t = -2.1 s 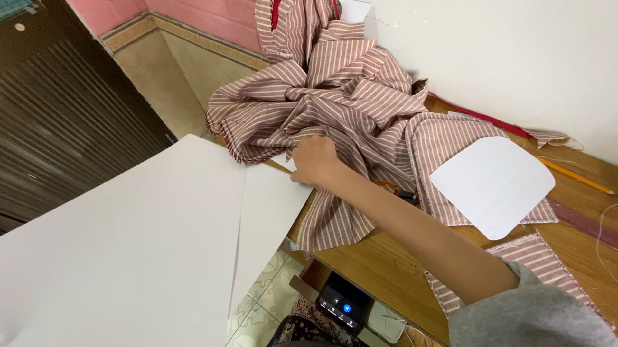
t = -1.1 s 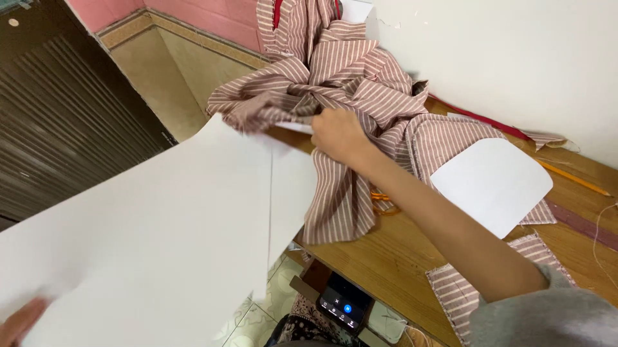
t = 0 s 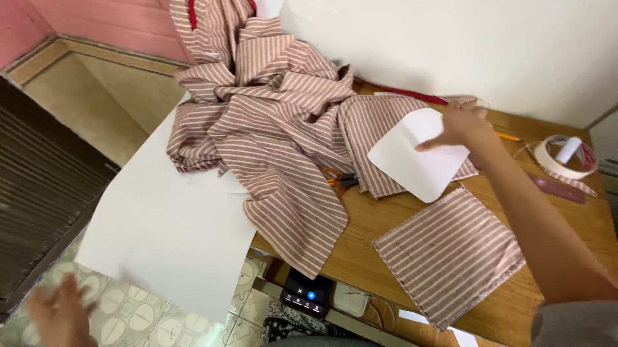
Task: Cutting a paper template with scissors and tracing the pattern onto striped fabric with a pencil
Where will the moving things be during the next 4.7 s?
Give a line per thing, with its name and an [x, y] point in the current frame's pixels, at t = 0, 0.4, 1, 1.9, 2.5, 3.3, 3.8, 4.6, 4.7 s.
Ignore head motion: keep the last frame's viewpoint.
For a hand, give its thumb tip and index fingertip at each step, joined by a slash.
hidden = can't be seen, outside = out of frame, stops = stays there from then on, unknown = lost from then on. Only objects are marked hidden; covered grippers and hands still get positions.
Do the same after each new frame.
rounded white paper template: [420, 154] [424, 155] [446, 262] [437, 293] [437, 266] [440, 255] [426, 274] [402, 274] [402, 274]
left hand: [72, 276]/[57, 279] [306, 248]/[309, 225] [379, 243]/[383, 221] [384, 275]/[385, 249] [386, 245]/[388, 229] [389, 238]/[383, 227] [352, 214]/[379, 224] [357, 244]/[366, 236] [356, 243]/[366, 237]
right hand: [411, 150]/[443, 109] [433, 156]/[471, 122] [497, 247]/[495, 230] [494, 282]/[527, 307] [495, 263]/[509, 283] [506, 251]/[518, 263] outside/[415, 345] [470, 285]/[478, 260] [470, 285]/[476, 261]

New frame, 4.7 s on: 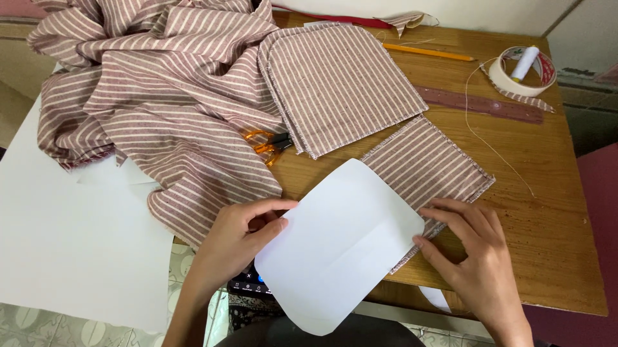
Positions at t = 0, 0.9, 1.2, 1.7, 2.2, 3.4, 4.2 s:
crumpled striped fabric: [156, 96] [156, 96] [156, 96] [145, 50] outside [115, 24] [147, 68]
rounded white paper template: [339, 246] outside [27, 207] hidden hidden [138, 129] hidden
oblong white paper piece: [116, 174] [116, 174] [116, 174] [122, 117] [128, 57] [113, 88] [54, 155]
left hand: [286, 219]/[300, 207] outside outside [58, 130]/[65, 126] outside [62, 102]/[121, 118] outside/[5, 117]
right hand: [417, 240]/[422, 212] [288, 203]/[281, 184] [144, 209]/[129, 210] [157, 133]/[142, 123] [129, 32]/[149, 39] [149, 102]/[144, 92] [115, 92]/[101, 94]

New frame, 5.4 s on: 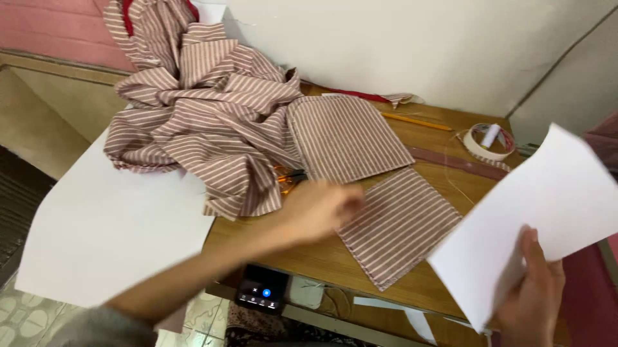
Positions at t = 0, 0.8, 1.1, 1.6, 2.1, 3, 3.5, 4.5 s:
oblong white paper piece: [526, 222] [494, 219] [478, 200] [459, 193] [451, 192] [375, 164] [323, 160] [238, 157]
orange-handled scissors: [293, 177] [277, 188] [287, 202] [376, 198] [373, 199] [292, 185] [233, 182] [160, 161]
left hand: [355, 208]/[362, 209] [260, 203]/[241, 196] [274, 229]/[264, 235] [369, 237]/[362, 222] [365, 229]/[357, 224] [296, 220]/[286, 211] [234, 210]/[226, 213] [164, 173]/[182, 177]
right hand: [523, 233]/[530, 216] [498, 237]/[501, 226] [476, 226]/[475, 227] [443, 229]/[438, 234] [439, 227]/[435, 234] [365, 205]/[377, 242] [320, 195]/[330, 203] [234, 152]/[246, 156]

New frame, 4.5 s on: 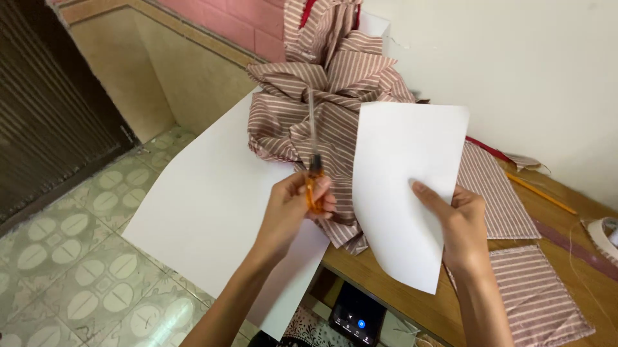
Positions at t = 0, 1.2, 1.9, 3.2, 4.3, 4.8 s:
oblong white paper piece: [408, 188] [547, 333] [476, 299] [446, 317] outside [446, 333]
orange-handled scissors: [315, 162] [335, 158] stops
left hand: [330, 180]/[332, 185] [576, 252]/[572, 247] [472, 273]/[447, 270] [461, 306]/[461, 269] [465, 268]/[465, 268] [468, 275]/[470, 274]
right hand: [409, 183]/[413, 188] [569, 337]/[558, 309] [601, 326]/[573, 332] [509, 343]/[526, 313] outside outside

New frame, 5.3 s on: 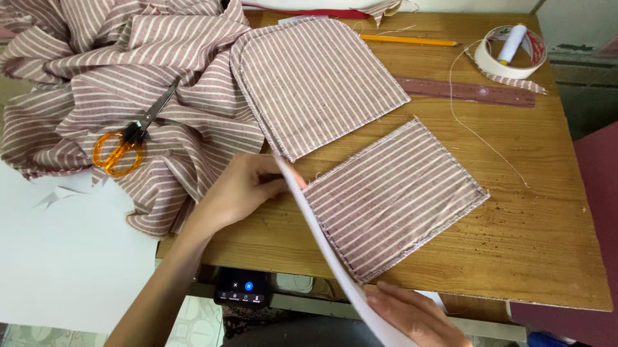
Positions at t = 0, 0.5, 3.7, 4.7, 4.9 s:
oblong white paper piece: [333, 260] [426, 244] hidden hidden hidden
rounded striped fabric panel: [319, 85] [319, 85] [388, 71] [377, 66] [385, 68]
left hand: [294, 185]/[305, 191] [320, 193]/[319, 191] [332, 121]/[323, 94] [321, 121]/[329, 94] [320, 125]/[333, 92]
right hand: [374, 323]/[367, 290] [451, 303]/[450, 280] unknown

